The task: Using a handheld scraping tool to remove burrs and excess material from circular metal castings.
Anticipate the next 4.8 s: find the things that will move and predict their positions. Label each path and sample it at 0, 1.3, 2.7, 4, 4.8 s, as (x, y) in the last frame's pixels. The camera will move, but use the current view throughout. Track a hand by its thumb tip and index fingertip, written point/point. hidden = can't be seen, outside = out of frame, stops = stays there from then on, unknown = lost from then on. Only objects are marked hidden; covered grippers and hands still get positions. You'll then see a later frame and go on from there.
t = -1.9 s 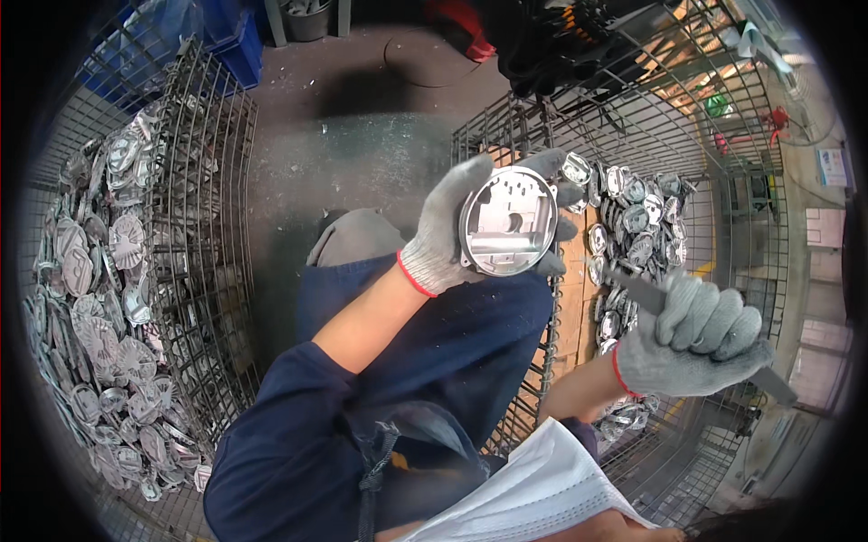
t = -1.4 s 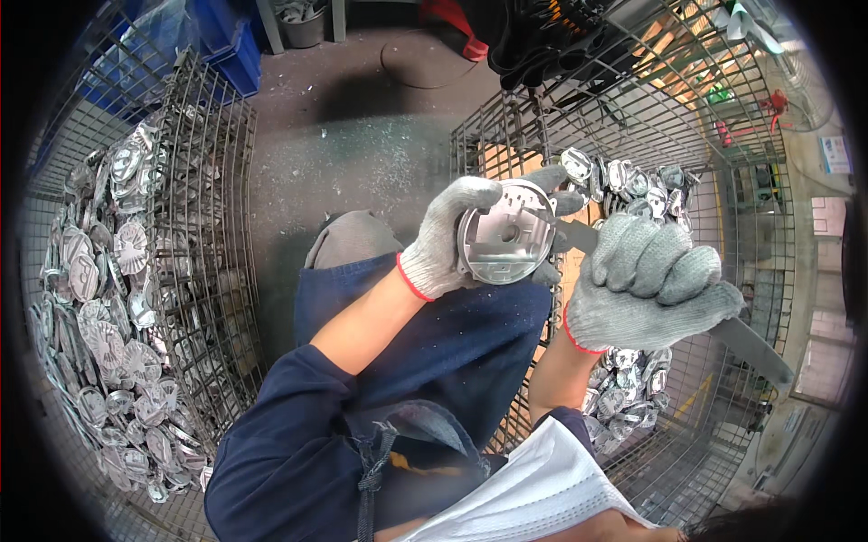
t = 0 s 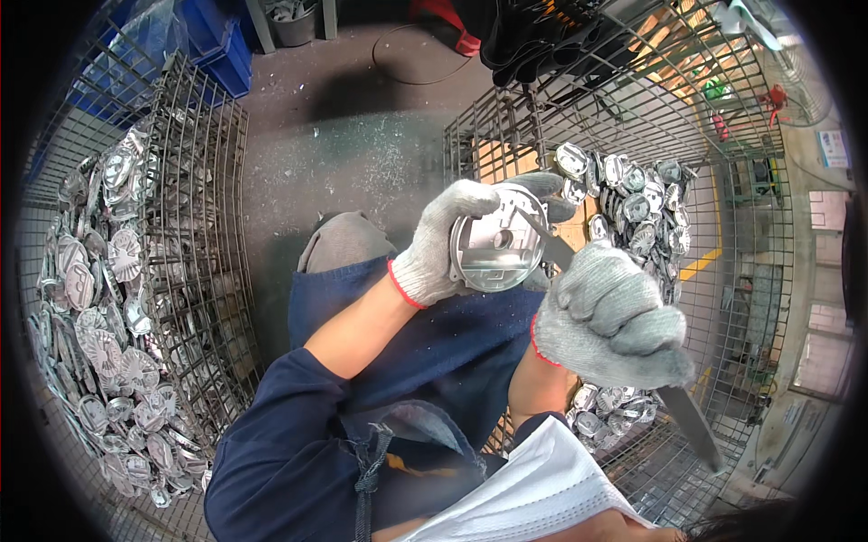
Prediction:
flat metal file scraper: (617, 318) (631, 305) (610, 316) (623, 372) (614, 331)
round silver metal casting: (499, 237) (497, 240) (493, 233) (484, 215) (500, 247)
left hand: (487, 190)/(552, 183) (484, 200)/(552, 183) (476, 186)/(541, 180) (468, 169)/(530, 157) (492, 208)/(551, 193)
right hand: (694, 378)/(612, 349) (713, 337)/(634, 338) (693, 358)/(612, 346) (702, 455)/(635, 431) (696, 369)/(611, 356)

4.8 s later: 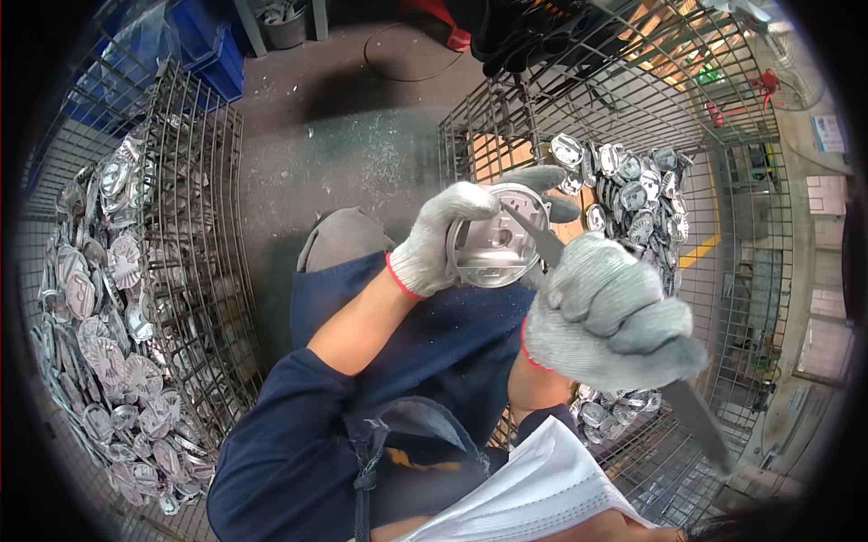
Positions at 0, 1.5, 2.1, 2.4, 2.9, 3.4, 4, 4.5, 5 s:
flat metal file scraper: (617, 314) (623, 311) (645, 307) (649, 319) (639, 303) (648, 273) (656, 309) (659, 325) (638, 320)
round silver metal casting: (498, 236) (491, 234) (489, 222) (491, 237) (491, 234) (495, 238) (486, 219) (494, 248) (497, 245)
left hand: (489, 196)/(547, 181) (495, 201)/(549, 184) (488, 183)/(534, 176) (469, 187)/(547, 176) (487, 199)/(543, 182) (497, 206)/(544, 190) (477, 177)/(534, 162) (462, 200)/(558, 185) (492, 216)/(552, 191)
right hand: (702, 351)/(616, 341) (714, 328)/(628, 329) (726, 317)/(651, 323) (722, 346)/(655, 348) (711, 304)/(637, 315) (700, 274)/(625, 285) (711, 321)/(654, 327) (725, 340)/(670, 353) (707, 349)/(635, 343)

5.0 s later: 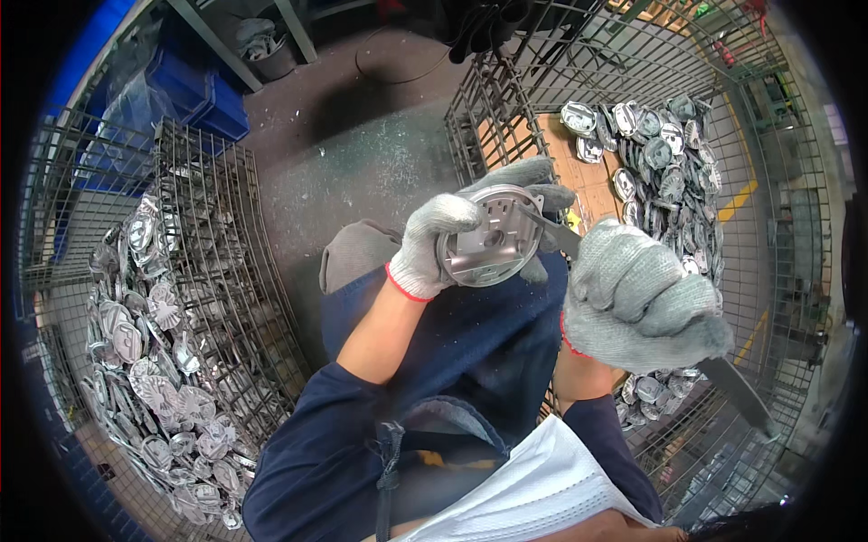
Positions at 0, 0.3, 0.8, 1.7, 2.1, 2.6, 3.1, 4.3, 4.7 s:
flat metal file scraper: (648, 301) (659, 276) (673, 282) (644, 265) (632, 258) (664, 206) (695, 269) (632, 255) (639, 265)
round silver metal casting: (490, 236) (499, 234) (321, 182) hidden hidden hidden hidden hidden hidden
round silver metal casting: hidden hidden hidden (648, 277) (605, 228) (510, 190) (504, 197) (486, 194) (468, 176)
left hand: (468, 209)/(545, 167) (499, 210)/(538, 166) (339, 184)/(318, 142) (123, 222)/(143, 199) (454, 136)/(500, 150) (459, 134)/(549, 137) (457, 133)/(544, 144) (447, 142)/(514, 134) (401, 127)/(478, 103)
right hand: (734, 328)/(646, 329) (705, 260)/(636, 260) (682, 266)/(677, 263) (641, 276)/(629, 278) (619, 248)/(614, 257) (646, 195)/(626, 208) (781, 285)/(698, 298) (712, 223)/(637, 262) (718, 258)/(630, 290)

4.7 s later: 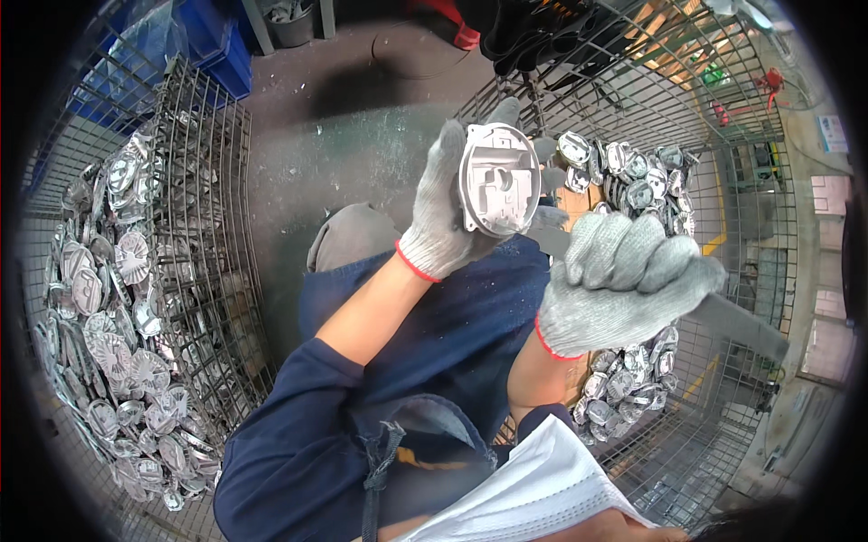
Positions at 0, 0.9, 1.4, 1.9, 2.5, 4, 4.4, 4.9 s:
flat metal file scraper: (644, 282) (631, 313) (627, 272) (614, 291) (641, 308) (646, 341) (639, 316) (618, 322)
left hand: (451, 120)/(520, 117) (457, 129)/(541, 118) (464, 134)/(520, 128) (478, 143)/(523, 137) (460, 135)/(548, 135) (469, 137)/(545, 133) (462, 138)/(543, 132) (470, 147)/(541, 137)
right hand: (706, 284)/(636, 300) (712, 330)/(638, 338) (677, 245)/(612, 269) (675, 282)/(606, 285) (707, 322)/(640, 328) (728, 371)/(654, 360) (712, 340)/(638, 334) (684, 347)/(600, 328)

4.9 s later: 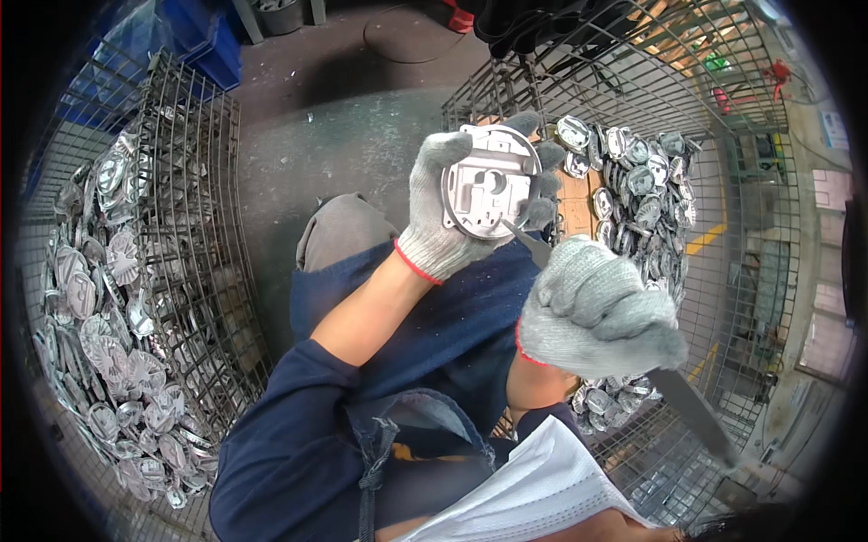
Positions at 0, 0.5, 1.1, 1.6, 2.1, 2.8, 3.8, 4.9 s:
flat metal file scraper: (621, 325) (635, 330) (639, 312) (655, 324) (620, 326) (608, 321) (603, 316) (574, 333)
round silver metal casting: (491, 183) (497, 187) (493, 182) (488, 181) (476, 176) (481, 171) (477, 167) (176, 161)
left hand: (460, 132)/(539, 121) (467, 132)/(539, 124) (451, 119)/(538, 117) (445, 124)/(529, 113) (397, 125)/(515, 96) (456, 126)/(513, 108) (440, 119)/(511, 106) (145, 142)/(184, 128)
right hand: (690, 354)/(601, 332) (719, 353)/(638, 346) (710, 336)/(631, 327) (726, 363)/(651, 349) (705, 361)/(622, 345) (659, 289)/(574, 289) (643, 316)/(566, 308) (577, 319)/(568, 326)

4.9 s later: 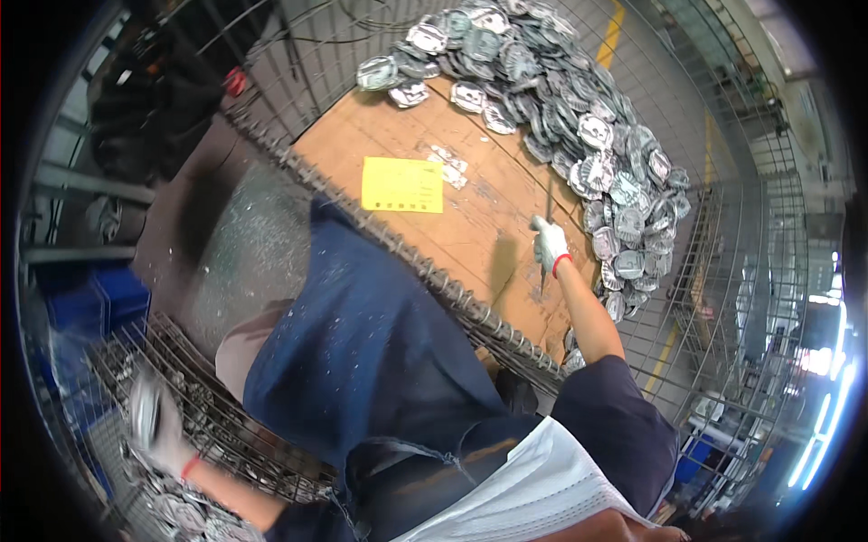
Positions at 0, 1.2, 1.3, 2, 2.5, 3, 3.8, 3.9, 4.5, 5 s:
flat metal file scraper: (547, 230) (420, 152) (409, 159) (352, 284) (299, 358) (277, 329) (307, 341) (305, 355) (298, 360) (330, 361)
round silver metal casting: hidden (350, 157) (336, 170) (221, 282) (218, 289) (234, 280) (231, 286) (230, 290) (244, 285) (233, 292)
left hand: (123, 421)/(131, 389) (248, 214)/(331, 183) (236, 218)/(321, 180) (170, 298)/(181, 229) (170, 302)/(186, 229) (189, 282)/(206, 229) (181, 295)/(198, 226) (181, 295)/(194, 230) (198, 283)/(219, 221) (184, 301)/(205, 222)
right hand: (537, 216)/(536, 229) (372, 188)/(389, 174) (363, 202)/(377, 181) (521, 204)/(382, 327) (339, 380)/(307, 377) (249, 268)/(268, 325) (335, 320)/(311, 359) (336, 348)/(304, 371) (297, 322)/(292, 360) (378, 350)/(328, 382)

